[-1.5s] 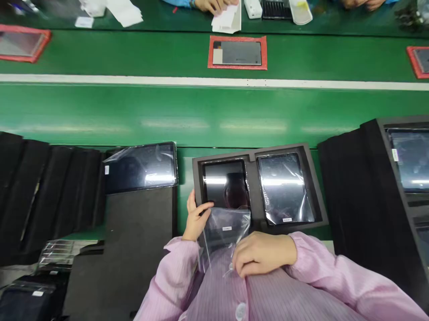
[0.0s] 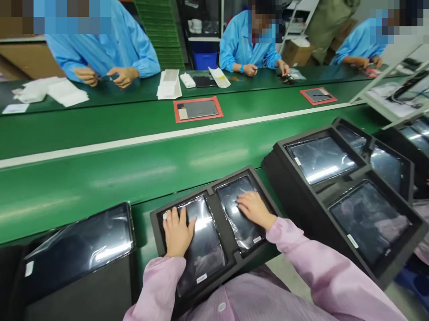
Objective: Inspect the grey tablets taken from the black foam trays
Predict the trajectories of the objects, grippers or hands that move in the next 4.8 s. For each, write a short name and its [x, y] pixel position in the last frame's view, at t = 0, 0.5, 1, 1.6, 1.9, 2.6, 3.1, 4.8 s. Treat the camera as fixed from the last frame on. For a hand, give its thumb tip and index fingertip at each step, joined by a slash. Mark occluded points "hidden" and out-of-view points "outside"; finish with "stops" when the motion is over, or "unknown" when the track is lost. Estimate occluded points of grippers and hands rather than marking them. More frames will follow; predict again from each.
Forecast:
clear protective film with white label: [198, 243] [196, 240] [189, 228] [189, 228] [189, 228] [189, 228] [189, 228] hidden
clear protective film with white label: [241, 212] [243, 211] [240, 202] [231, 211] [230, 248] [231, 245] [245, 214] hidden
left hand: [192, 221]/[186, 212] [201, 217]/[193, 207] [222, 214]/[226, 215] [240, 259]/[240, 239] [239, 258]/[239, 240] [240, 256]/[241, 241] [243, 197]/[232, 184] [173, 249]/[159, 237]
right hand: [239, 207]/[236, 206] [268, 225]/[276, 232] [274, 194]/[268, 204] [243, 230]/[243, 234] [262, 257]/[262, 262] [266, 245]/[264, 250] [250, 199]/[256, 198] [202, 229]/[204, 222]

